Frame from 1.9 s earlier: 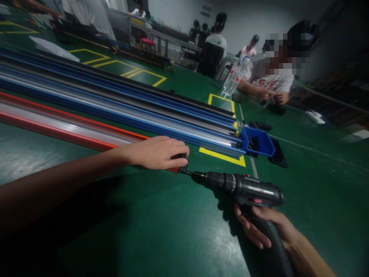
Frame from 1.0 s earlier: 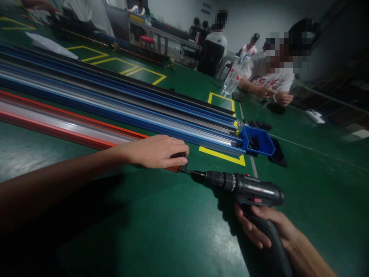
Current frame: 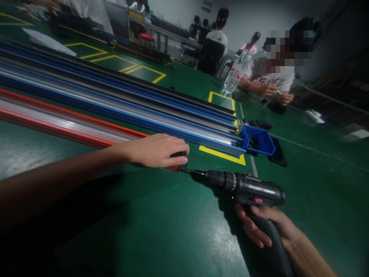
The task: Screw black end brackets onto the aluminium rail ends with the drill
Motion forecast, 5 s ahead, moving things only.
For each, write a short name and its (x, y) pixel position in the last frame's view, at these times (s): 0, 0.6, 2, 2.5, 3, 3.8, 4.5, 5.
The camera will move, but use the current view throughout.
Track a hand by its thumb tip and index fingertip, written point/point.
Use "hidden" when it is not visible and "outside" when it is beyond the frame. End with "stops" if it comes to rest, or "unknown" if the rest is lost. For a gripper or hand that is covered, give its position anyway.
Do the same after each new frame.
black cordless drill: (250, 196) (250, 196) (290, 201) (280, 199) (284, 197) (279, 197) (275, 198) (273, 201)
small black screw: hidden hidden (215, 176) (215, 176) hidden hidden (233, 191) (195, 139)
left hand: (187, 161)/(184, 160) (187, 161)/(184, 160) (191, 188)/(207, 191) unknown
right hand: (252, 207)/(242, 215) (251, 207)/(242, 215) (292, 204)/(274, 192) (281, 203)/(265, 193) (280, 203)/(265, 192) (274, 205)/(262, 194) (272, 207)/(256, 198) (269, 211)/(251, 202)

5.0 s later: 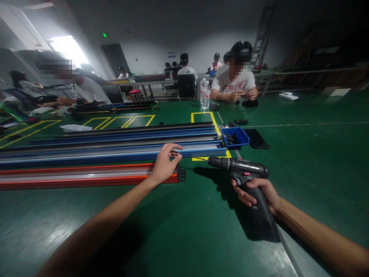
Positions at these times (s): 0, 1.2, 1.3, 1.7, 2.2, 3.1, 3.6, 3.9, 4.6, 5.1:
black cordless drill: (247, 177) (243, 175) (242, 176) (243, 175) (243, 175) (237, 162) (235, 165) stops
small black screw: (181, 155) (185, 162) (185, 162) (186, 163) (186, 163) (182, 161) (181, 164) (183, 166) stops
left hand: (182, 155)/(182, 150) (184, 161)/(182, 154) (185, 161)/(183, 154) (186, 161)/(184, 155) (186, 162)/(185, 155) (181, 160)/(177, 166) stops
right hand: (247, 185)/(234, 184) (247, 187)/(232, 186) (246, 187)/(232, 186) (246, 187)/(232, 186) (246, 187)/(232, 187) (239, 170)/(228, 171) (238, 174)/(227, 175) stops

